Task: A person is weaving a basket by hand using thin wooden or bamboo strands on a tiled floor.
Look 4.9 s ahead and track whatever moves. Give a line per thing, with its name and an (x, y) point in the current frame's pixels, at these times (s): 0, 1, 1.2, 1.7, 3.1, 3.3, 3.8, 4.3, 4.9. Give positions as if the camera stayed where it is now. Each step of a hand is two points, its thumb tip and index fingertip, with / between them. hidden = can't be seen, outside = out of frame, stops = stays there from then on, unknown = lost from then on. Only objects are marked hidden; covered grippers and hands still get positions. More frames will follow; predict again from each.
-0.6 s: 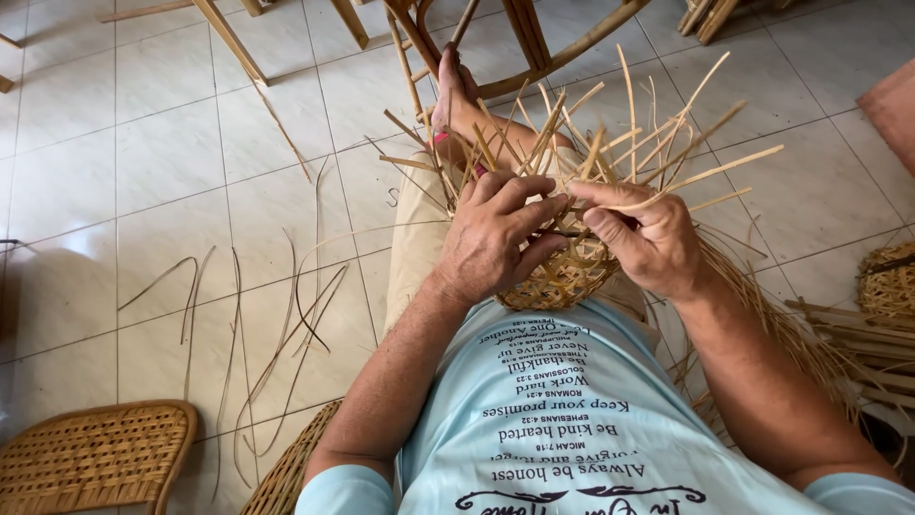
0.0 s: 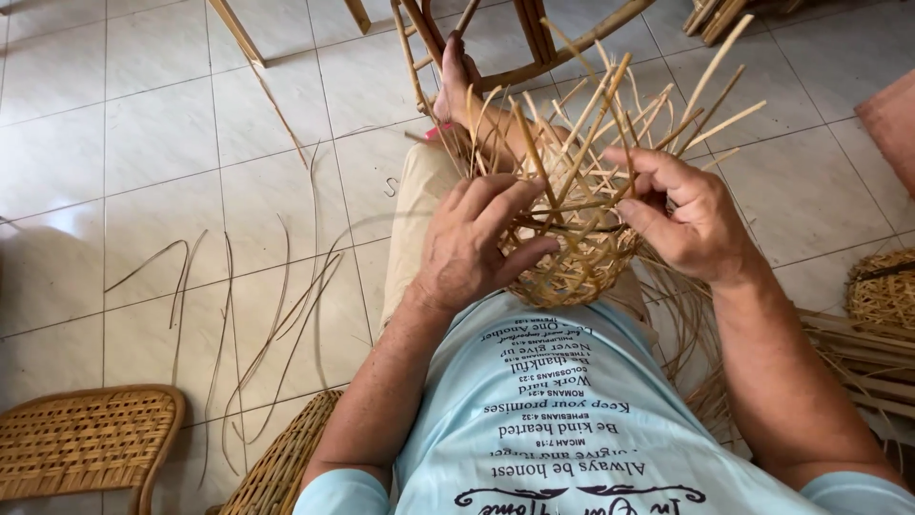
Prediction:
partly woven basket: (568, 243) (560, 249) (560, 249) (566, 238) (580, 254) (578, 255) (567, 255) (554, 252) (548, 252)
long thin weaving strand: (569, 229) (523, 223) (484, 210) (490, 196) (488, 256) (482, 245) (408, 300) (508, 204) (359, 178)
left hand: (557, 241)/(540, 180) (487, 232)/(459, 215) (432, 201)/(399, 200) (543, 275)/(529, 279) (580, 192)/(578, 174) (542, 219)/(535, 212) (532, 214)/(570, 187) (506, 228)/(510, 197) (522, 191)/(512, 201)
right hand: (629, 206)/(616, 152) (603, 236)/(602, 207) (608, 235)/(603, 211) (607, 208)/(606, 201) (568, 215)/(569, 203) (567, 211)/(567, 204) (567, 210)/(568, 210) (562, 215)/(560, 206) (555, 216)/(554, 206)

